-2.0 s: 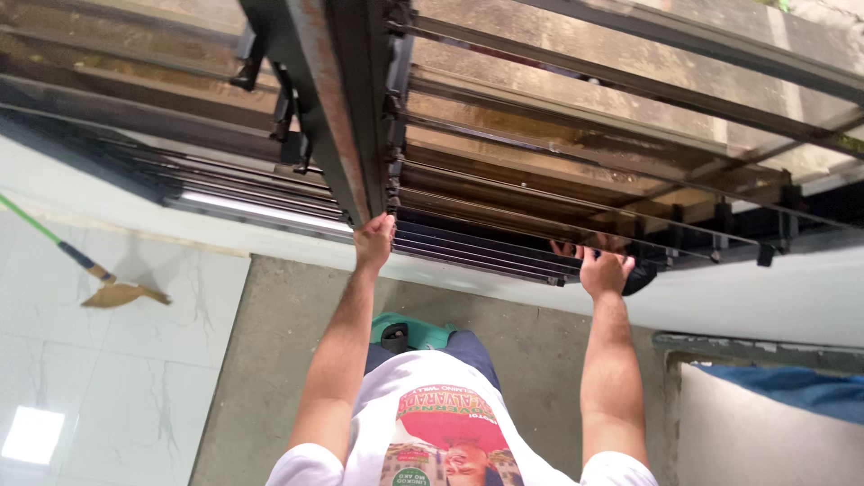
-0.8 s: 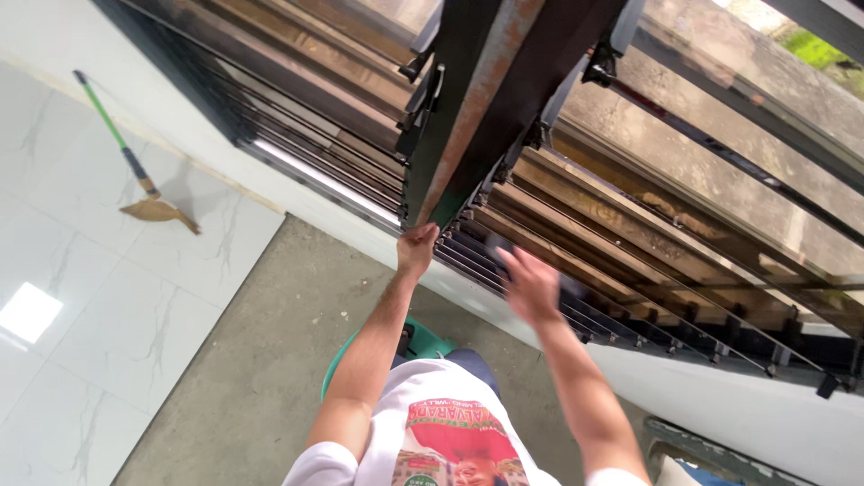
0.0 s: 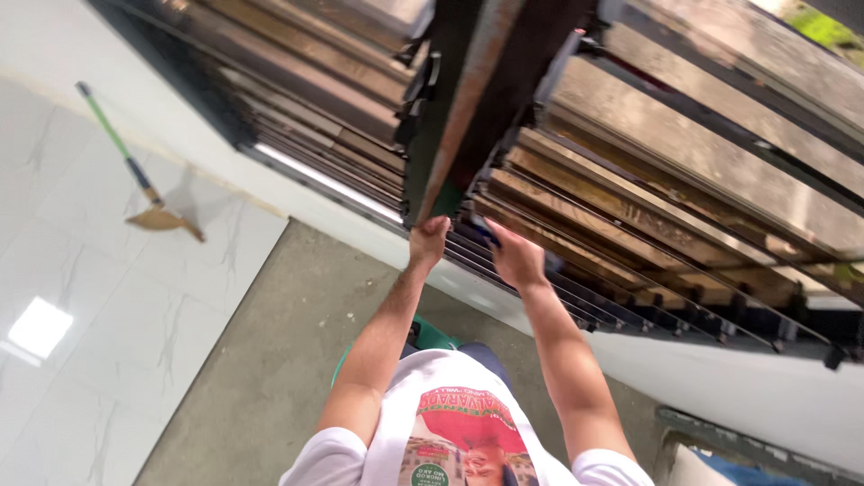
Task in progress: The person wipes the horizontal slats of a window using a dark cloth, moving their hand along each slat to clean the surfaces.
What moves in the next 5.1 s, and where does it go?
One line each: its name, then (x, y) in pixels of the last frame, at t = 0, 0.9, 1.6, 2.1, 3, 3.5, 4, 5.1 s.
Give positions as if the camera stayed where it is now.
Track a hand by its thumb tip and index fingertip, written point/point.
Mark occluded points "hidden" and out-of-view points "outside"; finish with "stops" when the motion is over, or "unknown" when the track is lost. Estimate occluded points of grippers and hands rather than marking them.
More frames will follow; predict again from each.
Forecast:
black and blue cloth: (510, 246) (621, 307) (684, 333) (571, 263) (519, 242) (660, 328) (518, 249) (611, 301)
right hand: (490, 242)/(487, 219) (585, 273)/(596, 269) (649, 298)/(652, 297) (541, 250)/(543, 243) (483, 248)/(487, 215) (609, 307)/(620, 290) (492, 262)/(485, 225) (576, 278)/(582, 275)

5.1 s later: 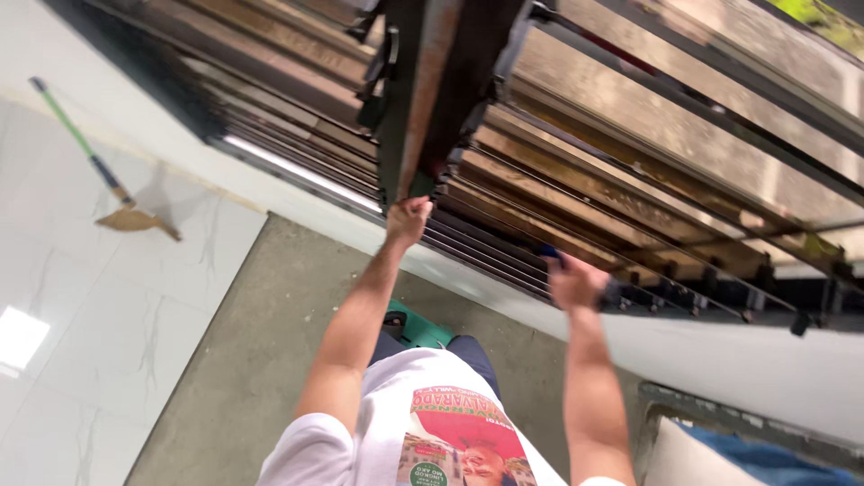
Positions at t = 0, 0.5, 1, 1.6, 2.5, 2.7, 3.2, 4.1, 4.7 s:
black and blue cloth: (586, 277) (485, 229) (641, 300) (550, 252) (602, 277) (619, 286) (504, 231) (476, 226) (568, 268)
right hand: (551, 257)/(556, 253) (449, 234)/(446, 200) (603, 263)/(611, 264) (522, 242)/(517, 232) (565, 254)/(568, 253) (583, 263)/(586, 266) (471, 239)/(468, 209) (448, 243)/(436, 204) (569, 286)/(554, 247)

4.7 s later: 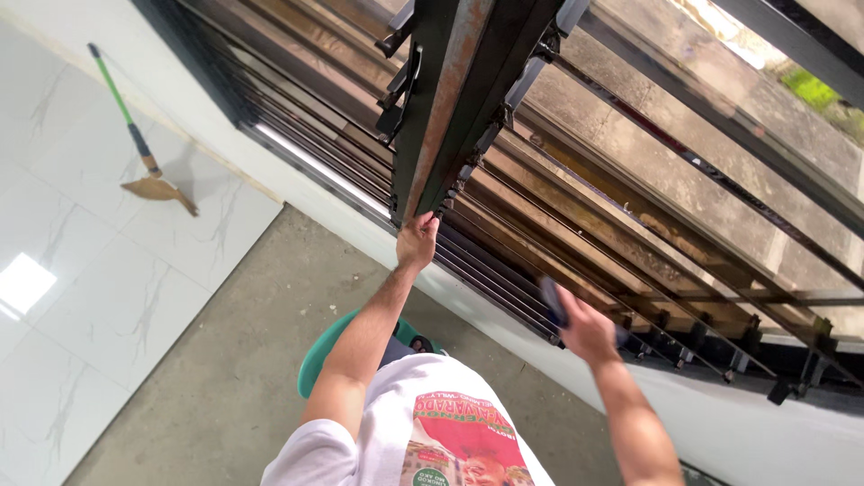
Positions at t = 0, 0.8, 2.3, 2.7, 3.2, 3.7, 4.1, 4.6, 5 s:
black and blue cloth: (570, 309) (588, 323) (597, 314) (651, 347) (489, 244) (567, 292) (505, 255) (483, 242) (484, 243)
left hand: (434, 220)/(431, 213) (439, 217)/(433, 209) (457, 214)/(460, 223) (455, 214)/(453, 227) (454, 213)/(451, 215) (449, 213)/(453, 215) (450, 212)/(450, 211) (449, 214)/(450, 212) (445, 217)/(448, 221)
right hand: (567, 327)/(559, 286) (600, 347)/(592, 309) (581, 305)/(585, 290) (627, 313)/(621, 324) (501, 261)/(488, 226) (539, 286)/(541, 263) (484, 265)/(478, 227) (469, 244)/(465, 211) (461, 240)/(464, 212)

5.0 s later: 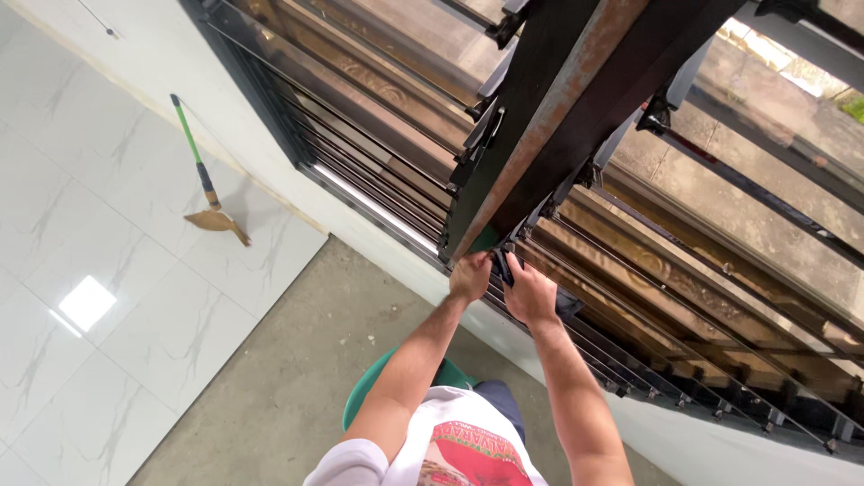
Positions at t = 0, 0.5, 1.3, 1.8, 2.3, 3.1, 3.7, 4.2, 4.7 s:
black and blue cloth: (529, 283) (563, 304) (574, 314) (568, 311) (696, 407) (707, 414) (545, 291) (640, 358) (543, 294)
right hand: (505, 280)/(509, 252) (530, 289)/(534, 276) (562, 321)/(551, 290) (543, 297)/(541, 288) (662, 358)/(672, 362) (657, 354)/(666, 355) (514, 287)/(519, 254) (608, 331)/(615, 331) (516, 296)/(518, 260)

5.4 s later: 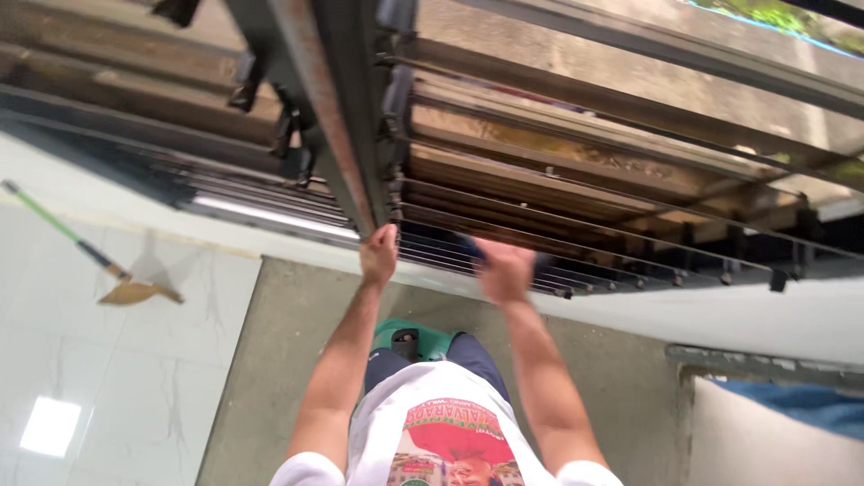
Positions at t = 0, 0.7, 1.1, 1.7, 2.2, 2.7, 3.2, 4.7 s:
black and blue cloth: (502, 257) (460, 245) (607, 278) (566, 274) (446, 248) (530, 263) (585, 286) (521, 246)
left hand: (390, 225)/(395, 242) (389, 229)/(395, 229) (390, 227)/(396, 227) (389, 229)/(396, 236) (386, 227)/(393, 223) (384, 247)/(393, 246) (398, 268)/(402, 273) (384, 209)/(388, 206)
right hand: (481, 263)/(476, 243) (450, 246)/(440, 231) (560, 259)/(564, 242) (542, 264)/(553, 258) (417, 265)/(410, 230) (518, 276)/(502, 243) (594, 299)/(584, 281) (473, 239)/(477, 225)

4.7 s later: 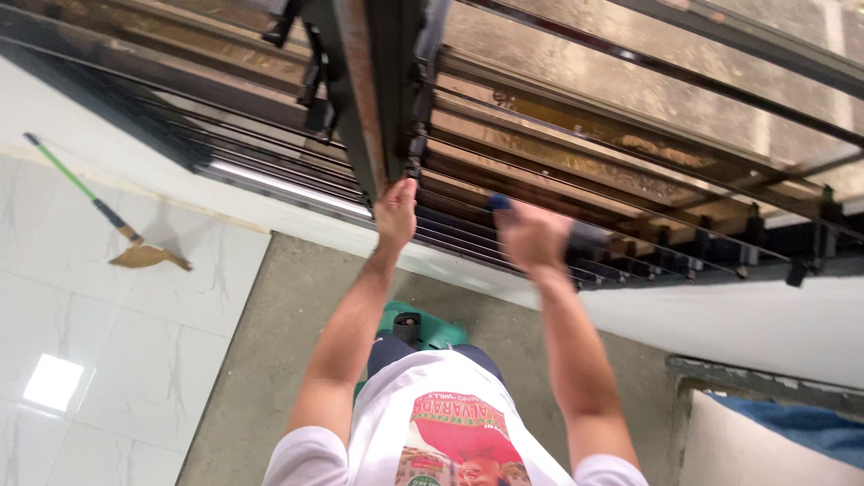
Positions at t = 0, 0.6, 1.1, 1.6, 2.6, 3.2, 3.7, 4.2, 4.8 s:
black and blue cloth: (547, 224) (462, 200) (606, 248) (595, 241) (487, 208) (651, 273) (513, 221) (519, 224) (658, 280)
right hand: (500, 214)/(504, 201) (431, 190)/(436, 181) (544, 213)/(550, 201) (565, 214)/(575, 203) (454, 214)/(450, 184) (602, 242)/(611, 244) (497, 224)/(480, 198) (481, 229)/(465, 192) (614, 252)/(618, 253)

